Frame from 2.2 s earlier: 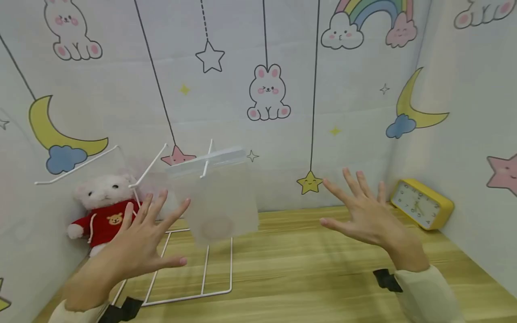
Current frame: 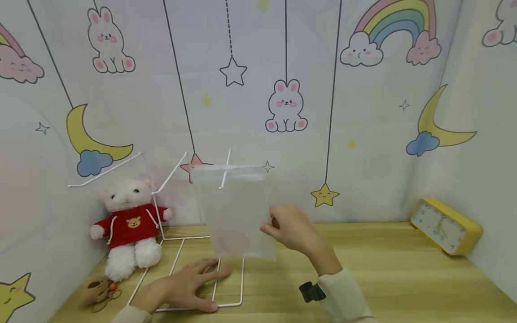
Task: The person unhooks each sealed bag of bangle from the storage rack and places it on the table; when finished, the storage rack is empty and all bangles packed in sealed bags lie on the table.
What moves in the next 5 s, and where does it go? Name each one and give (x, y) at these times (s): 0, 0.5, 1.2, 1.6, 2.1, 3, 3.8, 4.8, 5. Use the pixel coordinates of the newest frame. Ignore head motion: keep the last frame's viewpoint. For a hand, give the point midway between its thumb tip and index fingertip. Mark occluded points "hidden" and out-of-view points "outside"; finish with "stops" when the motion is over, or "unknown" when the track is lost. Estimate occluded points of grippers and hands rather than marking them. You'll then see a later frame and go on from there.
sealed bag with pink bangle: (238, 212) (249, 208) (239, 212) (250, 213) (268, 211) (271, 221) (298, 190) (312, 199) (303, 212)
right hand: (263, 228) (279, 222) (264, 228) (281, 220) (286, 200) (305, 205) (349, 181) (333, 180) (317, 189)

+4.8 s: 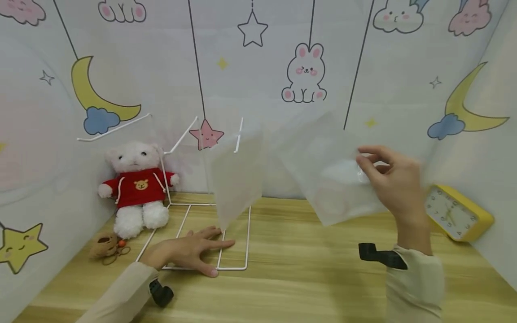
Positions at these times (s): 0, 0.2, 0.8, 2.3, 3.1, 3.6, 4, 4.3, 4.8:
sealed bag with pink bangle: (333, 169) (321, 182) (297, 209) (281, 237) stops
sealed bag with pale green bangle: (237, 177) (237, 177) (237, 177) (237, 177) (237, 177) (237, 177) (251, 172) (253, 172) (266, 169)
right hand: (350, 155) (332, 164) (303, 185) (300, 226) (282, 196) (267, 193) (265, 191) (267, 189) (273, 187)

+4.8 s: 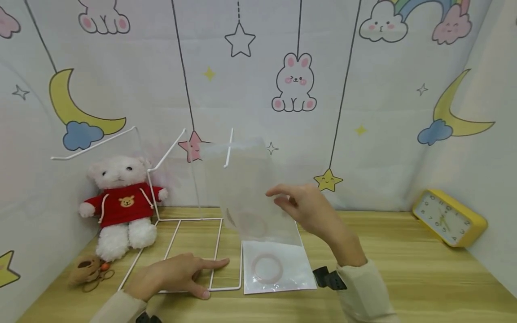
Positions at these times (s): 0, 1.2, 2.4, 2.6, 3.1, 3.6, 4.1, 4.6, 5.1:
sealed bag with pale green bangle: (255, 192) (274, 196) (302, 169) (318, 159) (341, 163) (348, 186) (336, 215) (337, 228) (344, 245)
right hand: (266, 200) (286, 191) (337, 175) (354, 167) (371, 164) (351, 176) (337, 196) (337, 206) (351, 227)

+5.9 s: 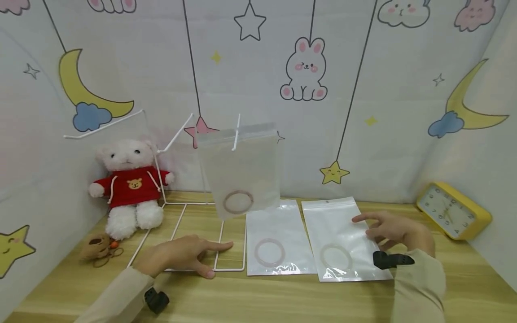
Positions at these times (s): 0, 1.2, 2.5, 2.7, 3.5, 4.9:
sealed bag with pale green bangle: (343, 239) (345, 262) stops
sealed bag with dark brown bangle: (241, 171) (241, 171) (241, 171) (241, 171) (241, 171) (280, 183)
left hand: (221, 258) (221, 258) (213, 264) stops
right hand: (353, 227) (353, 214) (301, 187) (291, 188) (270, 198) (286, 173)

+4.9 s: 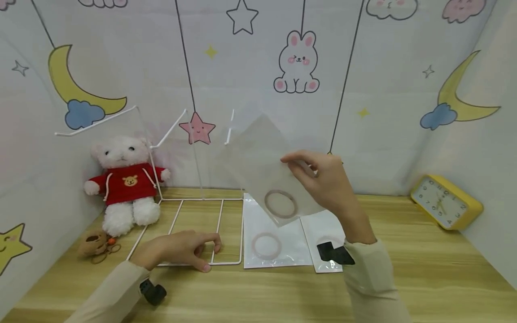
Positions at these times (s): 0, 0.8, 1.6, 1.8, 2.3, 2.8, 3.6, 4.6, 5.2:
sealed bag with dark brown bangle: (273, 170) (279, 176) (290, 181) (290, 180) (297, 159) (328, 153) (368, 168) (401, 218) (402, 227)
right hand: (281, 164) (287, 164) (304, 162) (303, 162) (328, 155) (350, 148) (380, 152) (402, 195) (412, 206)

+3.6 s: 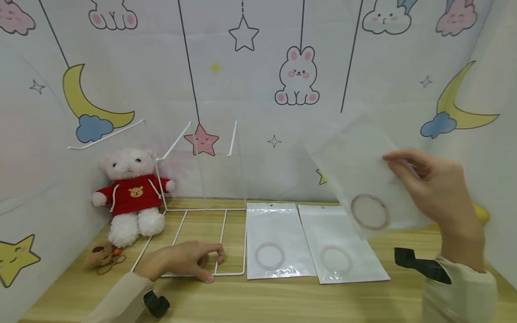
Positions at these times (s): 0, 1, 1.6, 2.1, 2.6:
sealed bag with dark brown bangle: (368, 178) (405, 227) (407, 237) (402, 239) (397, 241)
right hand: (379, 162) (405, 204) (416, 215) unknown

